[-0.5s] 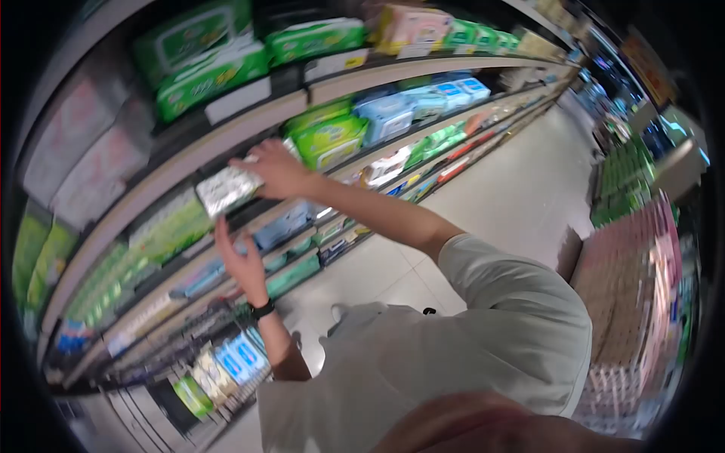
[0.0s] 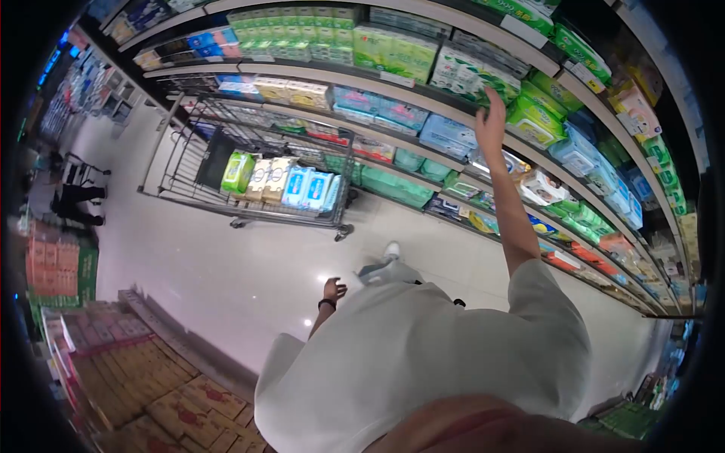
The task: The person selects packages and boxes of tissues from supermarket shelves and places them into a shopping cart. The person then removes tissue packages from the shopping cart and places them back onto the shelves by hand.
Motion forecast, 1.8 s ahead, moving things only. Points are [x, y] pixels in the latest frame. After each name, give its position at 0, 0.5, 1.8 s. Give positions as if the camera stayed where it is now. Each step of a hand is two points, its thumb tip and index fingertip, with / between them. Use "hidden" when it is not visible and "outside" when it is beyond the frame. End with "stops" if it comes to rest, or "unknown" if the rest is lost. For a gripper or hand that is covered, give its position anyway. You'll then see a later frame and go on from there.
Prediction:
left hand: [336, 277]/[341, 278] [294, 341]/[296, 344] [207, 301]/[207, 302]
right hand: [482, 109]/[486, 88] [414, 373]/[412, 372] [233, 180]/[256, 184]

